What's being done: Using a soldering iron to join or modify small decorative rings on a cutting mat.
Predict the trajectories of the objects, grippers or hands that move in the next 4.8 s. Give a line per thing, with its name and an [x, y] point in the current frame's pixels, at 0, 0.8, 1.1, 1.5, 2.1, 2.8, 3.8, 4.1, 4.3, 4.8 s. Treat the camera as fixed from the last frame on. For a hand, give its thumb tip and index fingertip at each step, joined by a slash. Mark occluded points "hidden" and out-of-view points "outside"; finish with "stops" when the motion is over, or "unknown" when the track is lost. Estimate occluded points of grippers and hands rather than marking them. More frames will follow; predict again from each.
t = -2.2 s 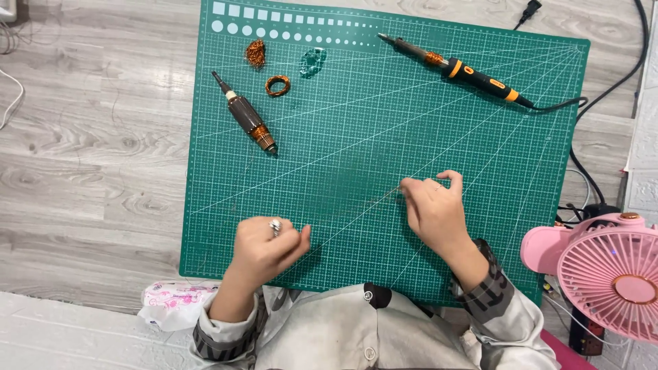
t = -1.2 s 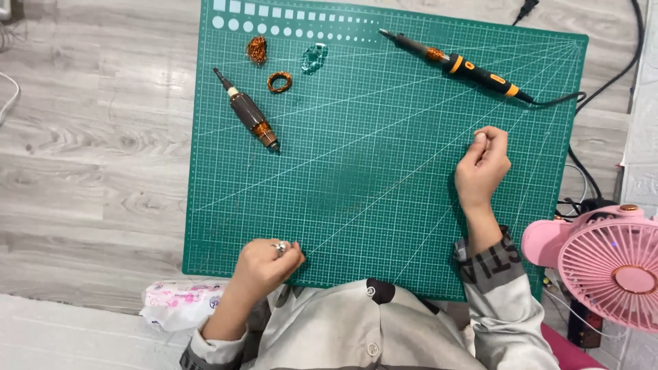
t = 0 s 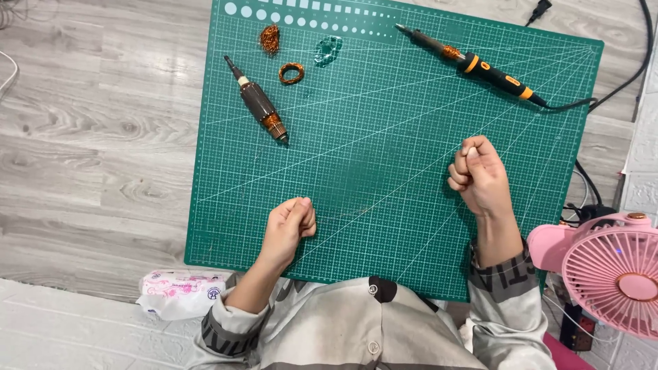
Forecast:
thin copper wire strand: [368, 209] [344, 201] [335, 203] [354, 207] [375, 211] [377, 208] [308, 208] [273, 221] [248, 222] hidden
left hand: [305, 199]/[299, 223] [324, 199]/[308, 215] [282, 209]/[273, 224] [344, 212]/[343, 187] [379, 219]/[358, 230] [369, 214]/[354, 230] [238, 201]/[212, 211] [138, 212]/[127, 240] [99, 214]/[92, 247] [247, 219]/[201, 166]
right hand: [469, 146]/[466, 150] [362, 195]/[357, 164] [378, 175]/[383, 177] [372, 192]/[376, 192] [377, 207]/[392, 215] [386, 197]/[401, 210] [376, 205]/[382, 203] [395, 214]/[408, 215] [402, 211]/[408, 212] [375, 200]/[381, 195]

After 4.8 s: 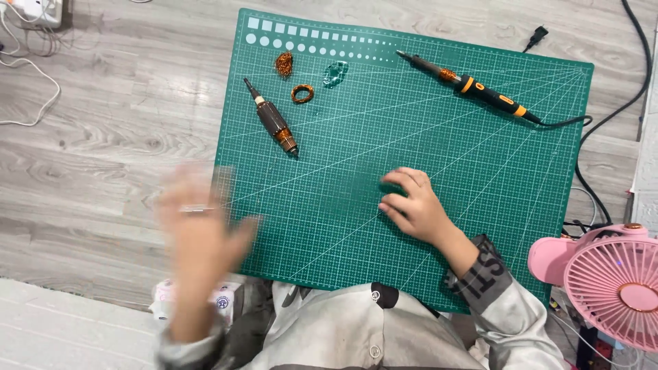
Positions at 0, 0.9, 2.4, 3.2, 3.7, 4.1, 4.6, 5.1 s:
black and orange soldering iron: [471, 86] [471, 86] [403, 167] [410, 172] [404, 181] [415, 192] [425, 204] [431, 190]
left hand: [260, 217]/[222, 168] [416, 201]/[438, 175] [405, 188]/[392, 184] [390, 176]/[387, 176] [382, 166]/[378, 155] [400, 193]/[392, 176] [410, 207]/[415, 188] [405, 185]/[406, 179]
right hand: [377, 206]/[383, 202] [383, 240]/[374, 243] [417, 198]/[395, 164] [410, 185]/[405, 174] [394, 192]/[410, 173] [402, 192]/[399, 177] [407, 206]/[406, 187] [418, 187]/[408, 175]

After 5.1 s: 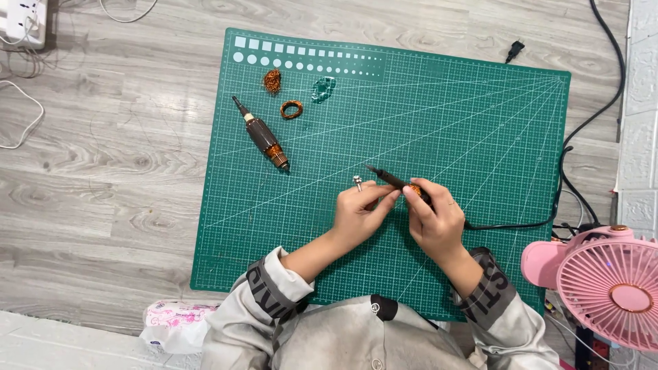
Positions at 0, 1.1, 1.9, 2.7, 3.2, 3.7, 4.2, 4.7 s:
left hand: [399, 195]/[399, 189] [404, 204]/[402, 198] [410, 202]/[417, 183] [405, 202]/[406, 193] [396, 185]/[400, 173] [395, 187]/[398, 197] [396, 183]/[404, 173] [400, 200]/[409, 185]
right hand: [411, 195]/[401, 185] [407, 192]/[414, 181] [416, 196]/[418, 190] [410, 197]/[416, 184] [414, 186]/[417, 170] [411, 188]/[412, 172] [405, 192]/[406, 179] [408, 200]/[416, 183]

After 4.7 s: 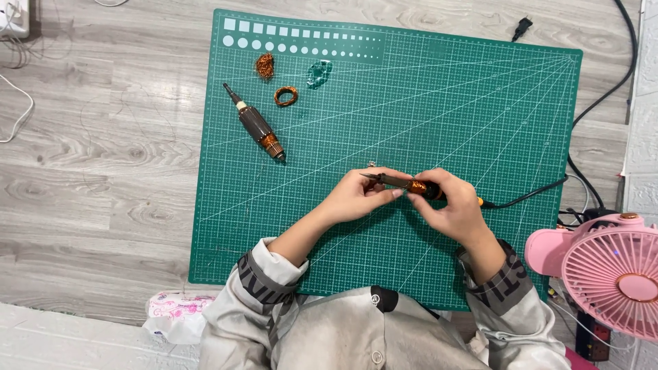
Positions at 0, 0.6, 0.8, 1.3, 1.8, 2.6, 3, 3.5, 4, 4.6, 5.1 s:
black and orange soldering iron: [431, 190] [435, 181] [435, 184] [432, 183] [432, 185] [431, 182] [426, 181] [426, 185] [421, 175] [423, 180] [414, 175]
left hand: [399, 195]/[409, 179] [397, 181]/[369, 207] [400, 185]/[373, 212] [400, 182]/[402, 170] [397, 184]/[399, 173] [395, 182]/[397, 175] [390, 174]/[396, 168] [397, 183]/[401, 175] [388, 174]/[391, 168] [392, 180]/[396, 172] [386, 186]/[388, 178]
right hand: [408, 193]/[416, 176] [404, 184]/[409, 164] [403, 183]/[408, 167] [406, 178]/[411, 170] [422, 174]/[424, 177] [406, 177]/[404, 180] [411, 171]/[414, 174] [413, 171]/[417, 166] [398, 191]/[410, 159] [414, 169]/[413, 173] [385, 204]/[387, 197]

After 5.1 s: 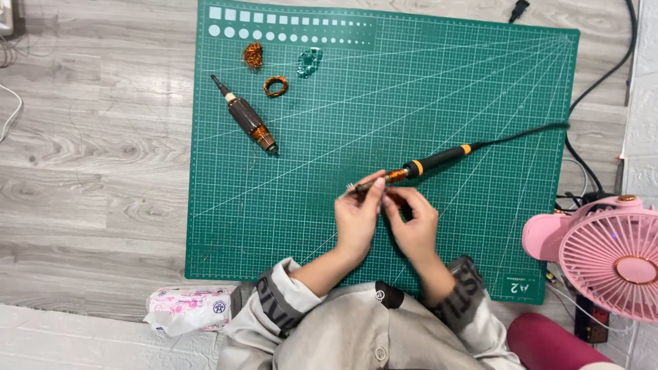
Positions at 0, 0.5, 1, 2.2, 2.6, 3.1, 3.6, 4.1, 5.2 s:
black and orange soldering iron: [413, 170] [423, 173] [429, 174] [429, 174] [431, 176] [431, 176] [429, 174] [427, 175] [429, 148]
left hand: [385, 181]/[387, 173] [394, 189]/[394, 179] [406, 197]/[404, 181] [408, 196]/[408, 183] [409, 199]/[409, 185] [408, 199]/[409, 185] [407, 198]/[408, 184] [402, 196]/[405, 182] [389, 135]/[390, 129]
right hand: [384, 199]/[386, 192] [411, 188]/[406, 185] [414, 197]/[407, 201] [420, 197]/[411, 202] [422, 198]/[414, 206] [423, 196]/[414, 202] [422, 192]/[411, 197] [414, 200]/[405, 199] [422, 152]/[432, 129]

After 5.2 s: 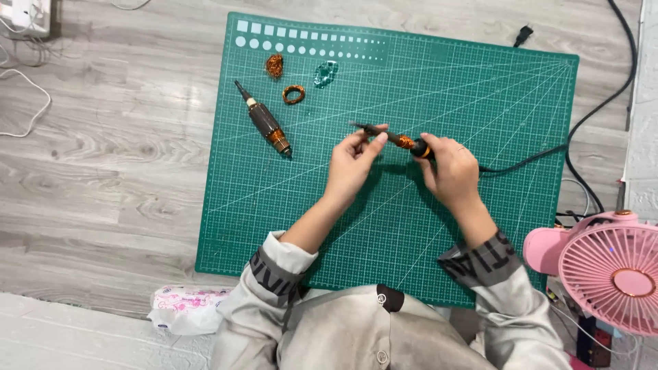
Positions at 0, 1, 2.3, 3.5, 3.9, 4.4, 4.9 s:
left hand: [384, 136]/[385, 131] [387, 149]/[389, 155] [390, 150]/[386, 137] [396, 157]/[389, 146] [393, 154]/[395, 147] [393, 158]/[392, 142] [395, 166]/[399, 150]
right hand: [416, 155]/[425, 133] [413, 152]/[425, 129] [411, 162]/[423, 141] [410, 168]/[418, 143] [418, 166]/[423, 142] [420, 162]/[420, 143] [411, 169]/[422, 145]

